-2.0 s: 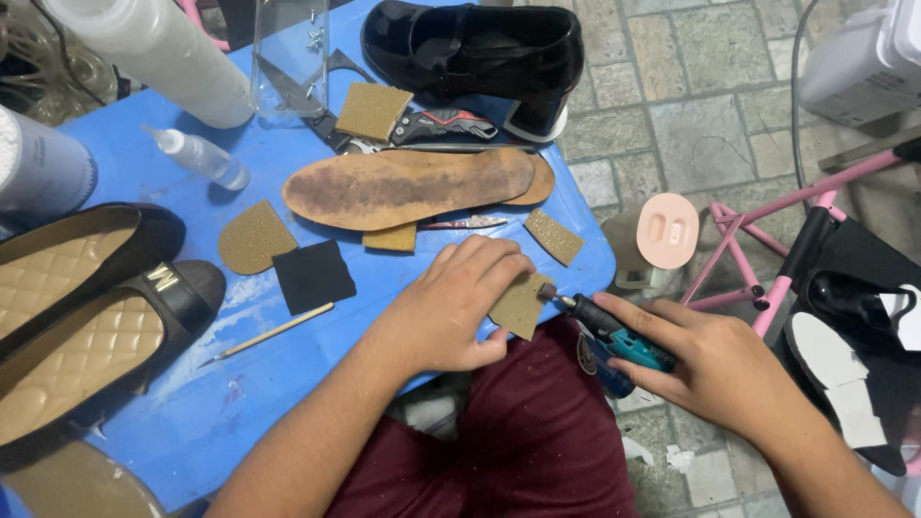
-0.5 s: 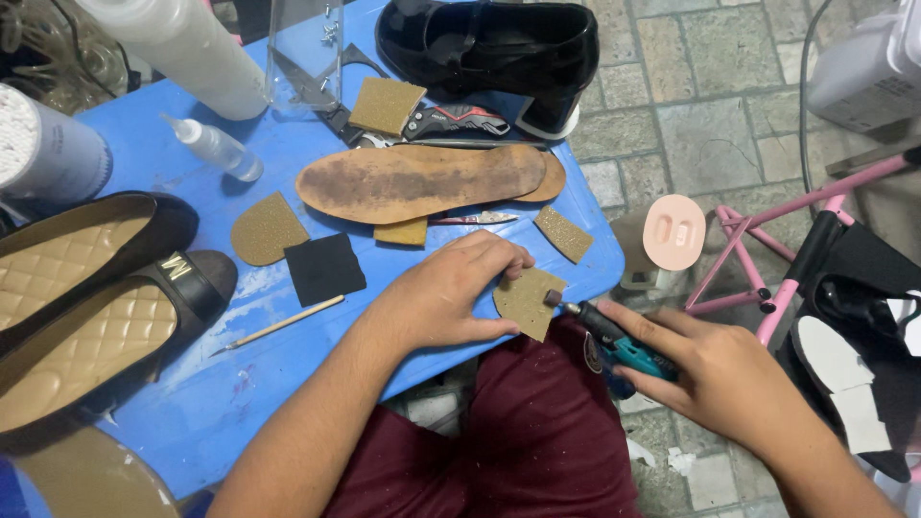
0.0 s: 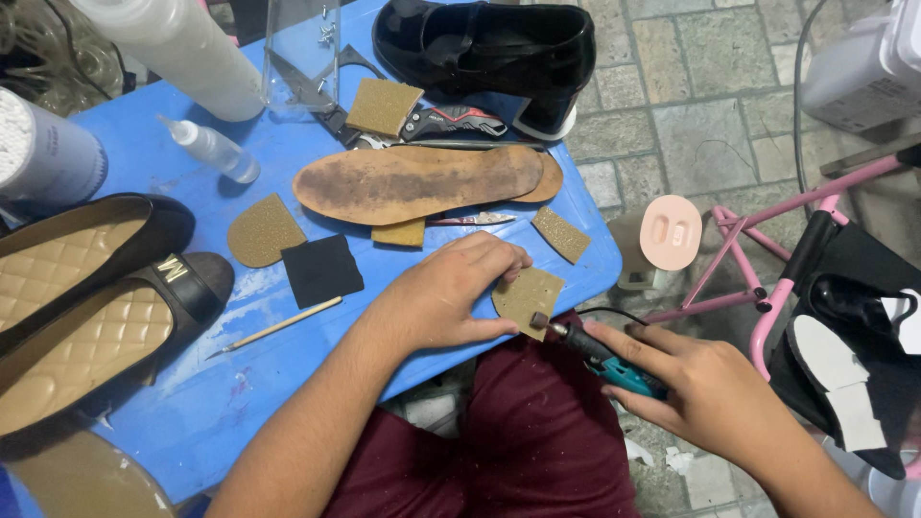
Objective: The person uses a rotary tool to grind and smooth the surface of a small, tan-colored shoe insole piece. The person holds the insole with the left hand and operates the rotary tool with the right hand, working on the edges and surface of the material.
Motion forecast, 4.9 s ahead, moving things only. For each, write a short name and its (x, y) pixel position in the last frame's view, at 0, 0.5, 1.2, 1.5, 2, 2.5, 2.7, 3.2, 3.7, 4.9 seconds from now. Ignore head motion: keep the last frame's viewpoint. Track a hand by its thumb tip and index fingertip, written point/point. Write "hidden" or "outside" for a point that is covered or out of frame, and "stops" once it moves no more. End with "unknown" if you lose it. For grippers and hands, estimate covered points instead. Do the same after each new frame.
teal and black rotary tool: (610, 361) (611, 358) (612, 354) (609, 362) (620, 346) (620, 355) (620, 343) (623, 361) (624, 340) (614, 357)
right hand: (605, 397)/(584, 316) (607, 395)/(585, 315) (607, 390)/(586, 311) (611, 396)/(582, 318) (614, 387)/(592, 304) (616, 393)/(591, 312) (619, 384)/(594, 305) (623, 397)/(599, 314) (617, 381)/(601, 296) (615, 390)/(585, 308)

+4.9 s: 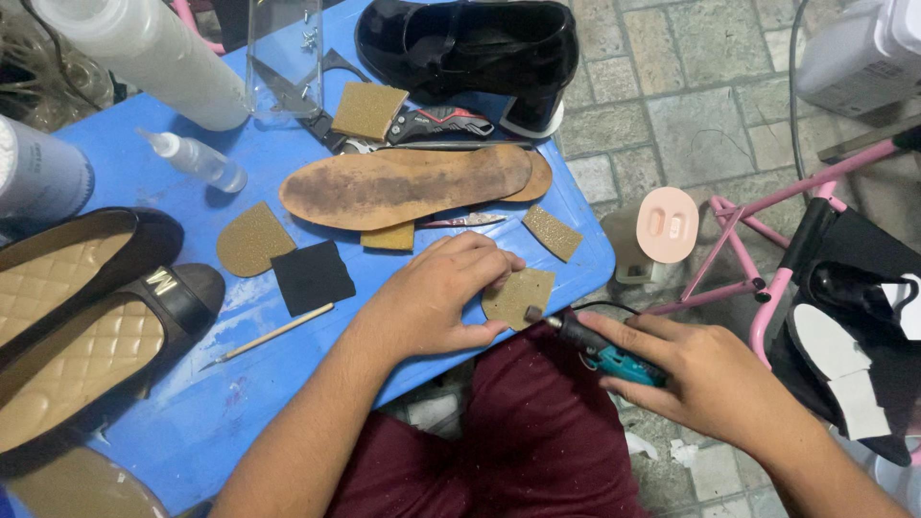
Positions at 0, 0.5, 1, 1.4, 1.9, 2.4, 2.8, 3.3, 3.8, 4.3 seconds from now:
teal and black rotary tool: (606, 354) (626, 335) (612, 335) (609, 344) (609, 331) (598, 346) (605, 331) (616, 329) (612, 326) (607, 360)
left hand: (498, 330)/(519, 269) (530, 325)/(499, 259) (491, 317)/(517, 256) (491, 318)/(513, 257) (495, 320)/(515, 260) (492, 320)/(497, 272) (493, 320)/(485, 281) (518, 352)/(512, 259) (498, 332)/(512, 262) (498, 329)/(514, 268)
right hand: (608, 388)/(576, 306) (616, 376)/(604, 287) (603, 376)/(585, 293) (604, 382)/(580, 299) (604, 372)/(581, 289) (595, 381)/(571, 300) (598, 371)/(578, 291) (613, 369)/(598, 285) (603, 369)/(583, 287) (616, 398)/(577, 315)

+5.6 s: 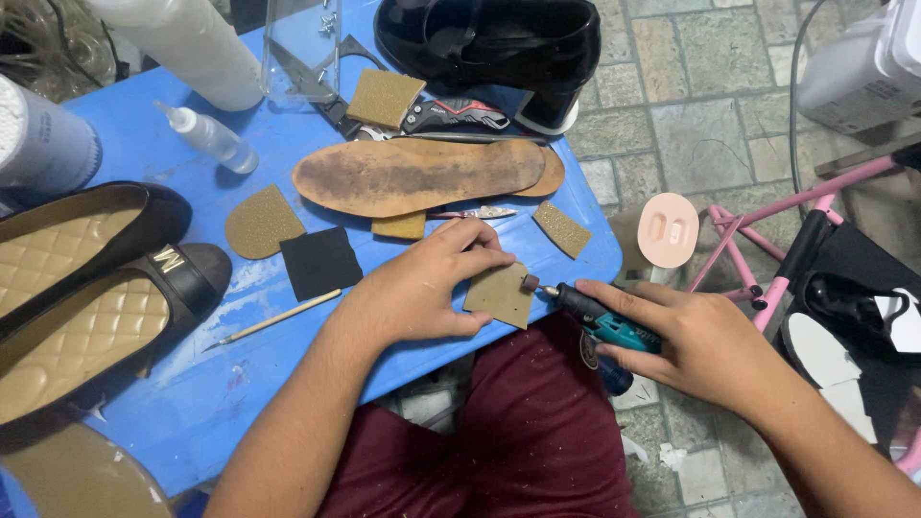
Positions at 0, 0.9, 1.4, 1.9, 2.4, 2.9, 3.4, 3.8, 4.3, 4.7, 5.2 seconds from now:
teal and black rotary tool: (604, 319) (609, 326) (600, 365) (603, 315) (595, 350) (609, 322) (603, 328) (584, 384) (606, 329) (600, 368) (608, 326)
left hand: (483, 326)/(511, 261) (484, 324)/(514, 263) (483, 324)/(512, 262) (485, 324)/(514, 264) (485, 327)/(513, 265) (485, 328)/(496, 269) (484, 328)/(491, 273) (484, 329)/(494, 270) (484, 329)/(493, 273) (486, 328)/(496, 272) (490, 337)/(497, 281)
right hand: (599, 361)/(576, 280) (605, 367)/(579, 285) (605, 404)/(564, 326) (602, 356)/(574, 274) (595, 391)/(560, 309) (604, 361)/(579, 280) (593, 369)/(574, 284) (589, 418)/(548, 340) (599, 370)/(577, 286) (603, 405)/(567, 325) (601, 368)/(579, 285)

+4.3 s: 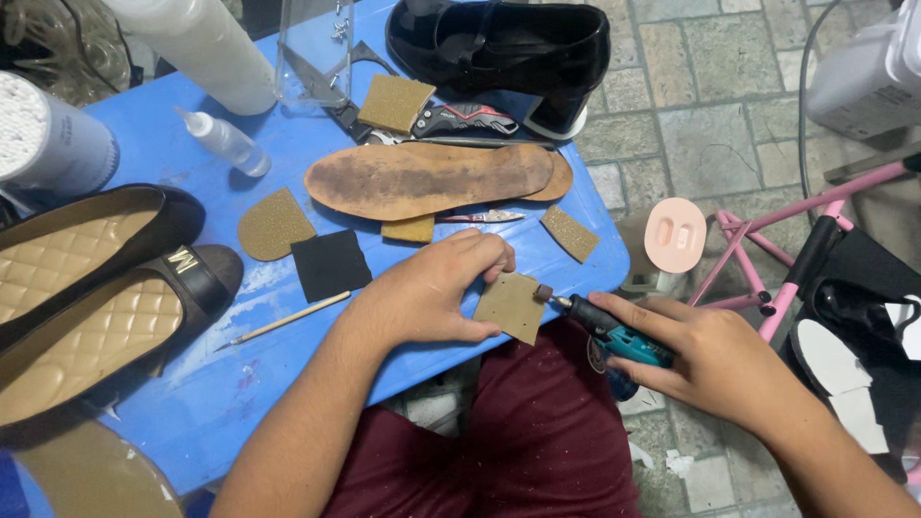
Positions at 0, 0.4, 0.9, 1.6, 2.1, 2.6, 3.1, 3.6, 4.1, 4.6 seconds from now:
teal and black rotary tool: (614, 332) (608, 371) (616, 329) (602, 365) (615, 333) (605, 368) (608, 367) (617, 337) (627, 375) (632, 352)
left hand: (492, 332)/(502, 277) (495, 331)/(504, 275) (498, 340)/(506, 285) (498, 342)/(506, 285) (497, 342)/(507, 284) (499, 344)/(506, 284) (497, 343)/(506, 286) (497, 342)/(510, 285) (527, 319)/(495, 262) (538, 324)/(508, 261)
right hand: (607, 373)/(585, 289) (612, 409)/(575, 328) (609, 372)/(587, 288) (604, 405)/(566, 325) (610, 377)/(588, 292) (605, 407)/(573, 325) (605, 410)/(573, 327) (613, 378)/(588, 293) (621, 416)/(606, 336) (622, 393)/(621, 309)

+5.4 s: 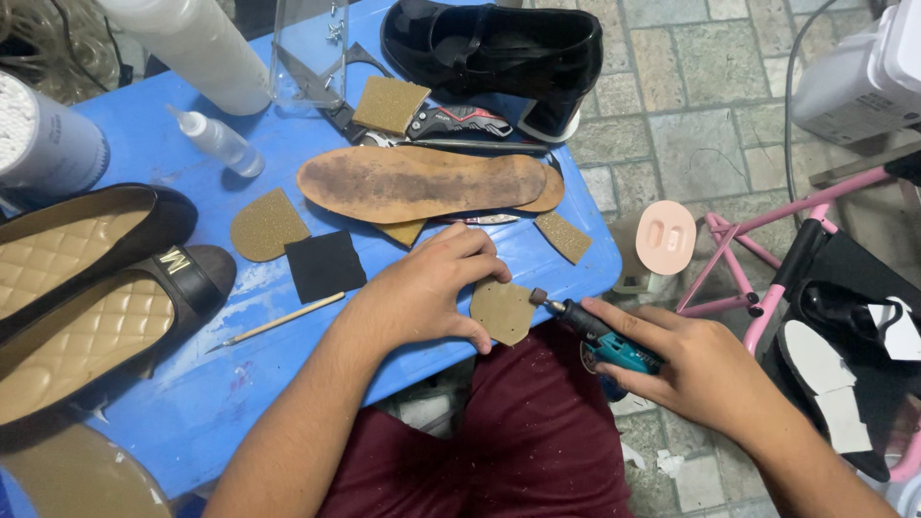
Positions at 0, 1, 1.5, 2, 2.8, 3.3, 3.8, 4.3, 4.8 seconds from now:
teal and black rotary tool: (607, 340) (597, 376) (610, 334) (601, 350) (603, 333) (596, 366) (594, 347) (610, 333) (592, 362)
left hand: (487, 359)/(504, 282) (485, 357)/(504, 282) (488, 359)/(507, 283) (488, 359)/(506, 283) (480, 353)/(508, 281) (479, 352)/(508, 280) (483, 347)/(510, 279) (484, 338)/(510, 276) (483, 336)/(505, 276)
right hand: (599, 378)/(580, 293) (597, 416)/(563, 335) (601, 374)/(583, 290) (595, 389)/(571, 308) (595, 375)/(574, 293) (593, 406)/(562, 324) (588, 389)/(561, 305) (599, 376)/(581, 291) (589, 404)/(559, 321)

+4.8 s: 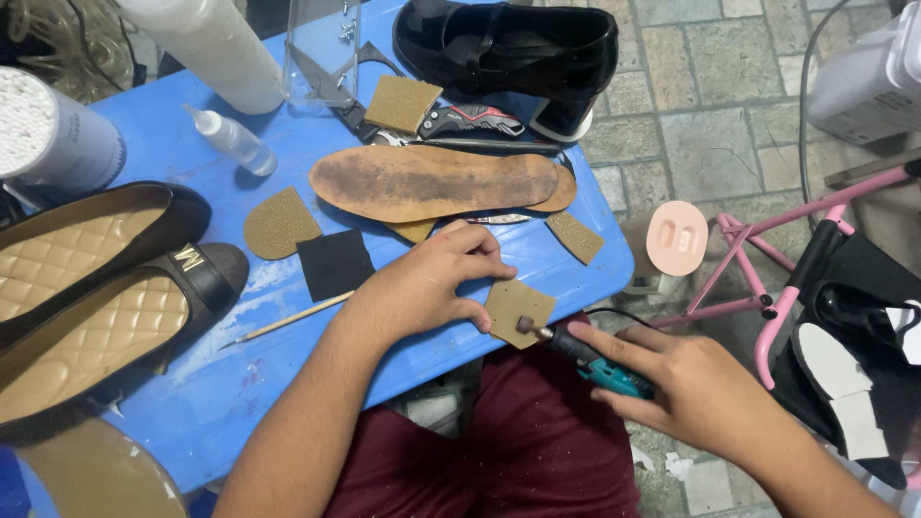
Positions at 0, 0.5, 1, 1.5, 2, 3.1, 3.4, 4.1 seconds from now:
small tan insole piece: (518, 312) (519, 312) (521, 312) (519, 312) (523, 310) (514, 298) (525, 297) (512, 293)
teal and black rotary tool: (599, 363) (607, 335) (588, 389) (604, 335) (596, 377) (605, 370) (624, 355) (607, 350)
left hand: (489, 336)/(512, 275) (490, 331)/(513, 276) (490, 330)/(512, 273) (492, 330)/(514, 274) (493, 329)/(514, 275) (496, 336)/(485, 282) (499, 326)/(539, 256) (501, 325)/(516, 253)
right hand: (596, 405)/(565, 321) (598, 375)/(578, 290) (591, 425)/(554, 342) (595, 377)/(574, 290) (596, 418)/(560, 332) (599, 416)/(573, 323) (613, 397)/(608, 310) (601, 391)/(577, 306)

